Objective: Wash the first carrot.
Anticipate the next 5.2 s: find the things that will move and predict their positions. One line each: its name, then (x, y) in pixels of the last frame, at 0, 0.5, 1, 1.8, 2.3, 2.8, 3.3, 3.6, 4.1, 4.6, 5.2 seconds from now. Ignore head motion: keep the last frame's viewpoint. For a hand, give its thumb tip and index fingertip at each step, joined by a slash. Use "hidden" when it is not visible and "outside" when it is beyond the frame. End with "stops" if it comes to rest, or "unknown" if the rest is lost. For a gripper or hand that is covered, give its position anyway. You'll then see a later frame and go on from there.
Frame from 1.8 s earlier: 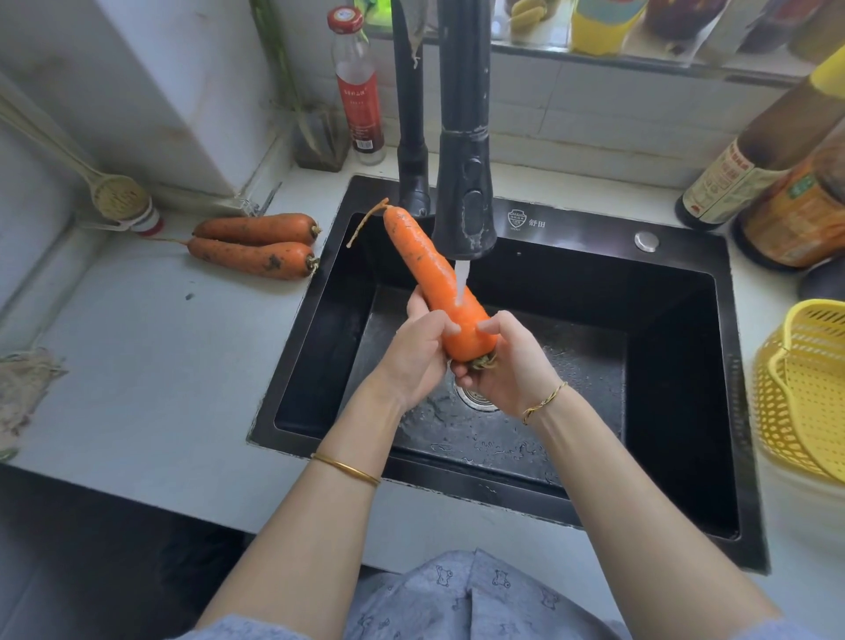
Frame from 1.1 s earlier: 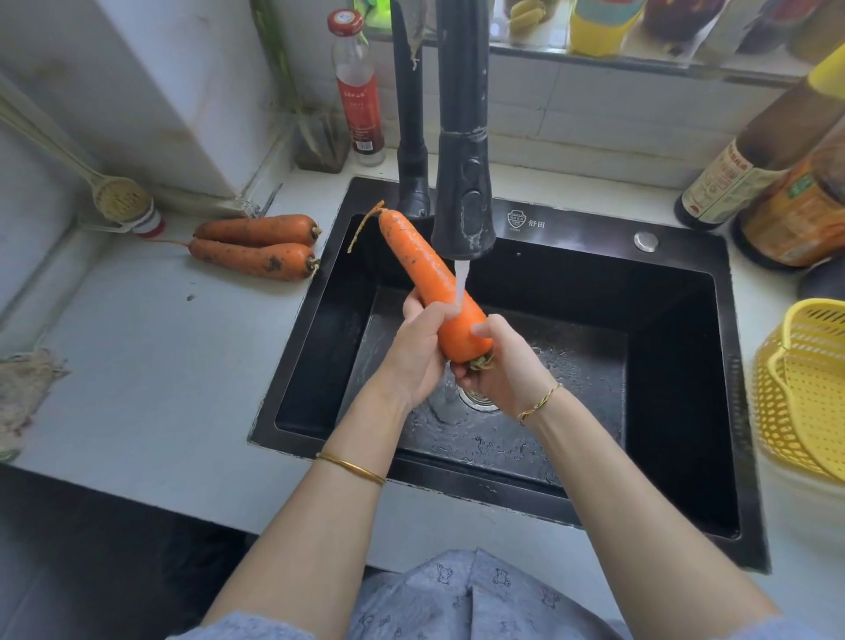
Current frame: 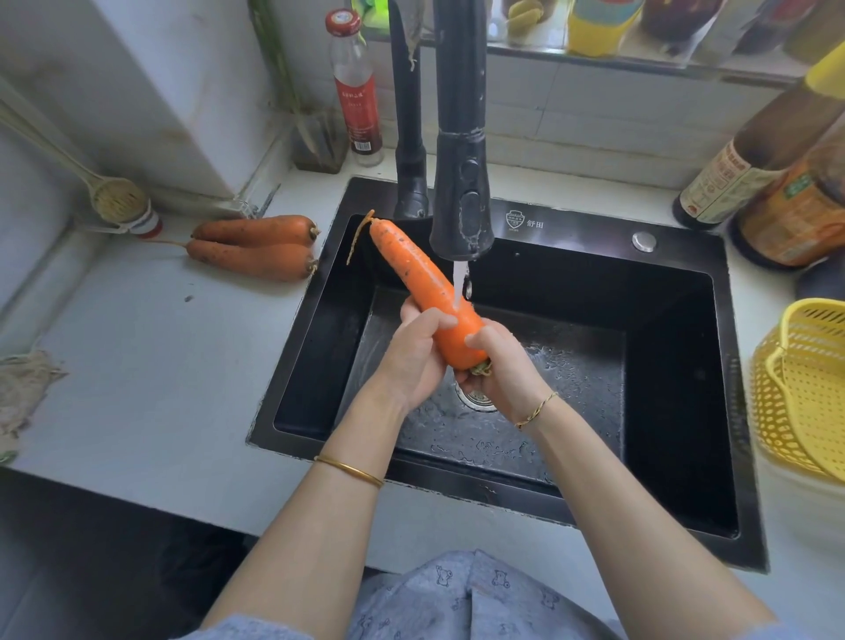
large orange carrot: (430, 294) (430, 294) (430, 295) (435, 301) (443, 302) (447, 306) (453, 318) (453, 326) (460, 330) (468, 342) (476, 351)
left hand: (457, 322)/(440, 289) (458, 324)/(442, 289) (454, 329)/(444, 289) (450, 319)/(448, 294) (458, 320)/(460, 298) (447, 308)/(471, 300) (453, 304)/(469, 296) (446, 304)/(465, 293) (453, 304)/(455, 289) (454, 310)/(457, 283) (450, 298)/(452, 284)
right hand: (464, 342)/(452, 335) (465, 341)/(453, 334) (464, 344)/(450, 334) (454, 353)/(461, 330) (447, 363)/(465, 327) (443, 350)/(466, 325) (457, 328)/(458, 328) (458, 331)/(456, 344) (462, 337)/(453, 348) (448, 349)/(454, 348) (458, 357)/(463, 352)

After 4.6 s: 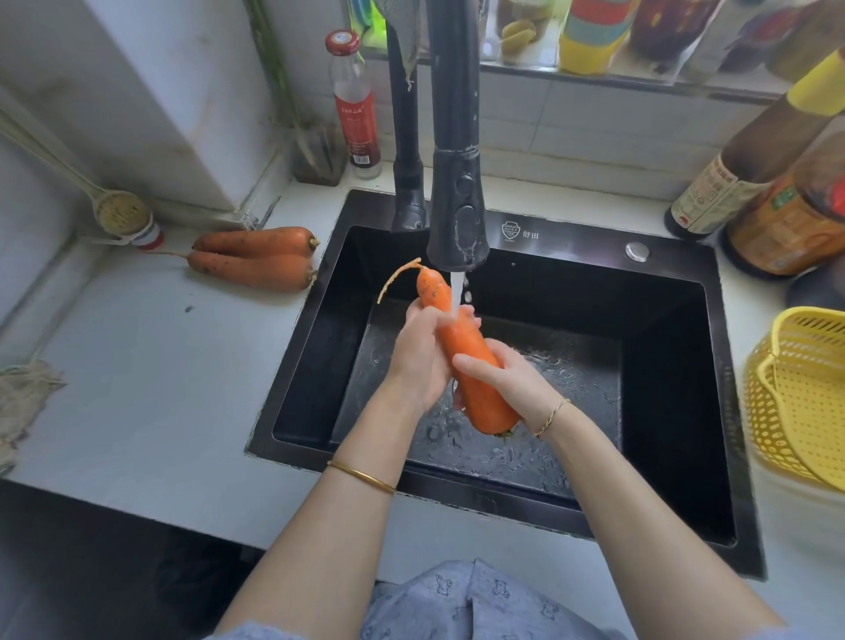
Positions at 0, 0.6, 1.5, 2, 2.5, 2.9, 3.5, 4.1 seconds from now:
large orange carrot: (465, 351) (473, 360) (475, 370) (468, 369) (496, 360) (480, 360) (460, 355) (463, 349)
left hand: (451, 319)/(455, 293) (447, 308)/(449, 294) (426, 293)/(439, 308) (416, 295)/(436, 308) (441, 329)/(448, 320) (432, 320)/(439, 313) (452, 319)/(441, 296) (460, 304)/(441, 293)
right hand: (445, 358)/(451, 357) (455, 366)/(461, 361) (465, 390)/(481, 373) (454, 381)/(477, 371) (475, 341)/(497, 358) (464, 340)/(467, 347) (464, 315)/(443, 356) (467, 313)/(444, 357)

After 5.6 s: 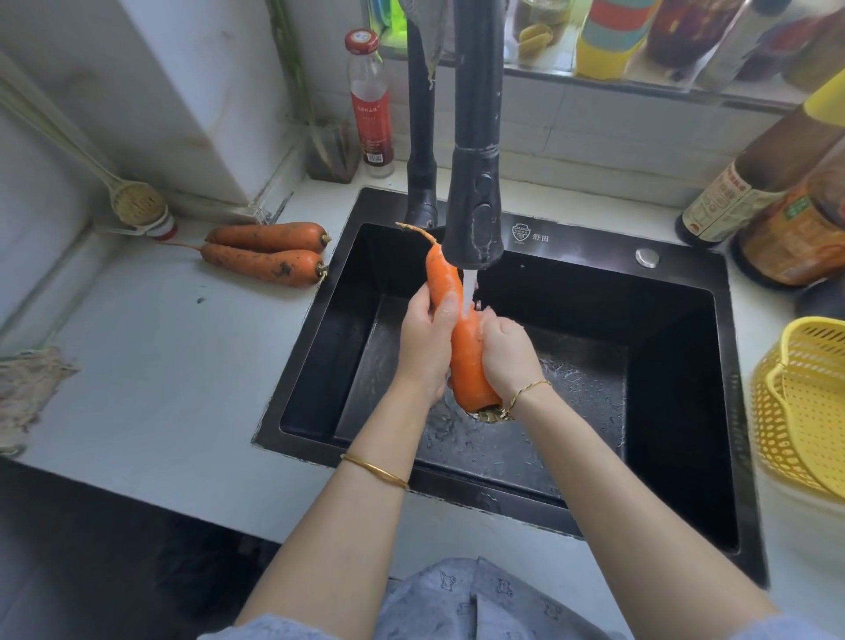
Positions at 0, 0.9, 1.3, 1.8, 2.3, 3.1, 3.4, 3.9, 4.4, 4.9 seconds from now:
large orange carrot: (463, 333) (458, 325) (454, 321) (457, 321) (459, 322) (459, 340) (455, 337) (460, 361) (479, 366) (468, 359)
left hand: (462, 287)/(454, 280) (454, 285)/(450, 291) (449, 284)/(437, 285) (448, 285)/(434, 287) (452, 284)/(451, 285) (455, 297)/(437, 303) (419, 265)/(436, 295) (432, 276)/(444, 295) (464, 279)/(461, 299) (459, 284)/(441, 300)
right hand: (497, 308)/(467, 331) (464, 303)/(444, 336) (459, 344)/(444, 327) (456, 348)/(452, 322) (467, 328)/(456, 328) (481, 326)/(485, 354) (480, 325)/(484, 351) (438, 390)/(446, 367) (460, 388)/(455, 378) (442, 376)/(460, 356)

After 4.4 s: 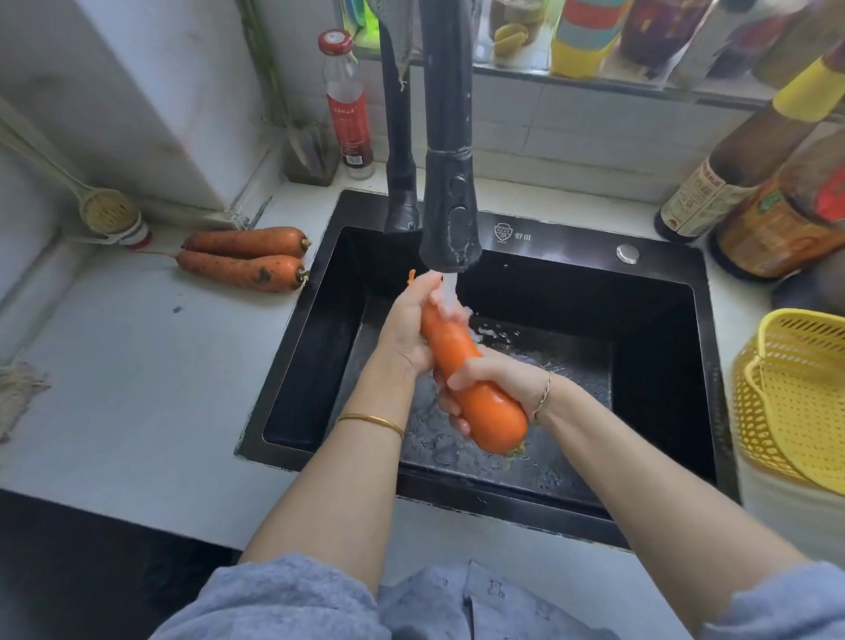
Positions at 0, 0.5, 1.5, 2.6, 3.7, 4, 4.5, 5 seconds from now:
large orange carrot: (463, 368) (453, 361) (447, 361) (453, 363) (464, 374) (484, 375) (464, 362) (474, 366)
left hand: (446, 280)/(443, 302) (442, 286)/(424, 302) (418, 286)/(416, 293) (425, 299)/(434, 303) (429, 296)/(441, 314) (446, 288)/(464, 300) (436, 293)/(434, 294) (452, 297)/(457, 287)
right hand: (444, 391)/(439, 381) (427, 380)/(445, 358) (435, 380)/(454, 356) (451, 377)/(469, 354) (446, 402)/(458, 386) (450, 381)/(466, 375) (447, 380)/(464, 361) (447, 368)/(452, 370)

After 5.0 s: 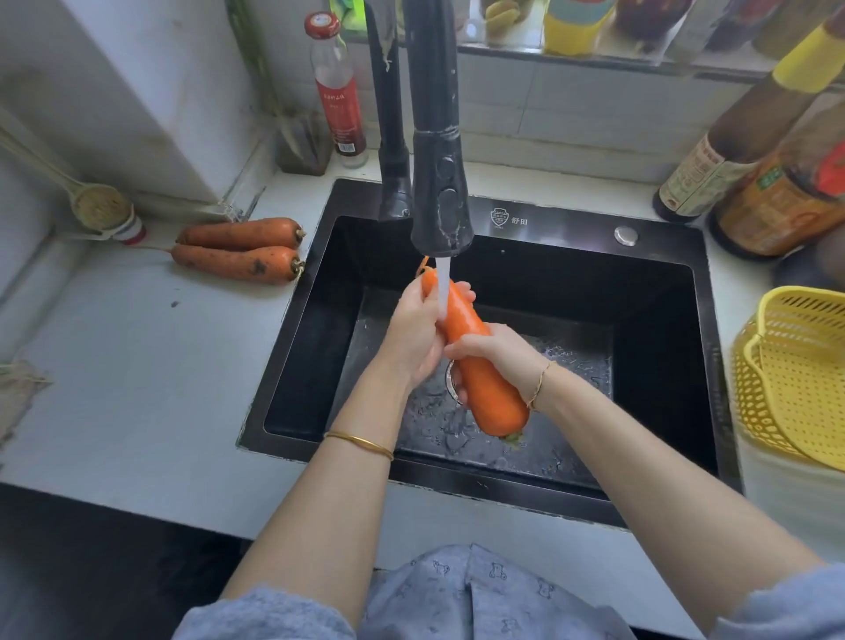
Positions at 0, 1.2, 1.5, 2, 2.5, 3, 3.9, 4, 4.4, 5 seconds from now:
large orange carrot: (471, 352) (460, 360) (471, 361) (455, 362) (476, 365) (463, 369) stops
left hand: (447, 283)/(452, 273) (419, 287)/(431, 281) (425, 293)/(436, 284) (414, 290)/(425, 288) (427, 302)/(444, 286) (413, 290)/(432, 288) (425, 299)/(441, 280) stops
right hand: (444, 355)/(449, 357) (444, 314)/(429, 368) (460, 315)/(441, 371) (433, 326)/(428, 367) (457, 320)/(452, 376) (433, 326)/(437, 361) (444, 323)/(436, 364) (444, 324)/(435, 363) (445, 322)/(435, 357) (441, 323)/(438, 356)

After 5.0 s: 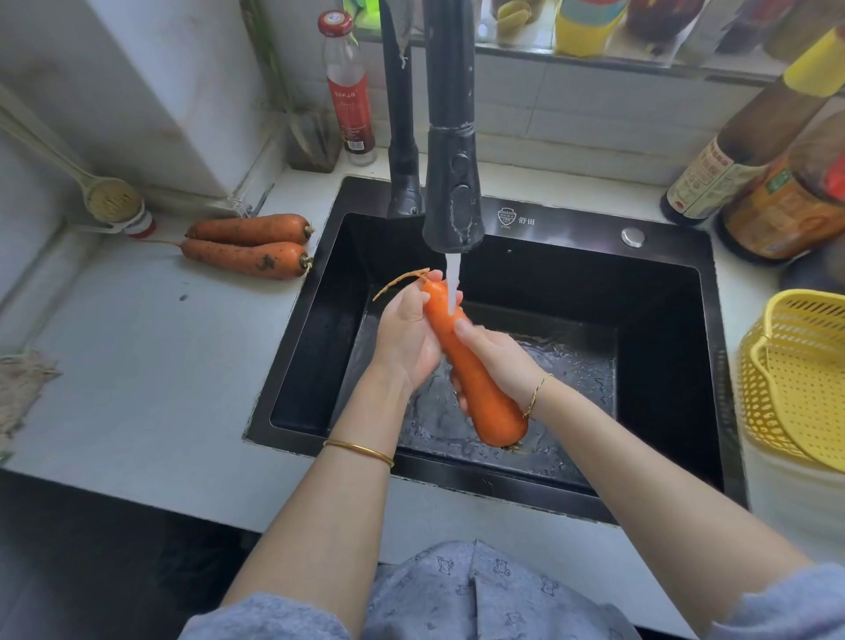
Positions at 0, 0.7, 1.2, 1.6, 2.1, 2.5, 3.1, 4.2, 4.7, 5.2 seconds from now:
large orange carrot: (469, 362) (472, 365) (471, 363) (478, 358) (474, 351) (471, 352) (473, 354) (444, 338) (461, 325) (451, 321)
left hand: (431, 294)/(447, 276) (420, 272)/(446, 282) (430, 282)/(450, 281) (468, 302)/(456, 275) (459, 322)/(448, 268) (462, 321)/(445, 269) (458, 323)/(446, 274) (418, 253)/(413, 273) (480, 316)/(453, 263) (425, 261)/(429, 276)
right hand: (449, 320)/(445, 353) (450, 325)/(448, 358) (454, 316)/(442, 359) (476, 310)/(459, 363) (469, 298)/(449, 348) (467, 298)/(447, 351) (468, 302)/(447, 350) (428, 340)/(442, 354) (457, 326)/(437, 358) (464, 292)/(446, 333)

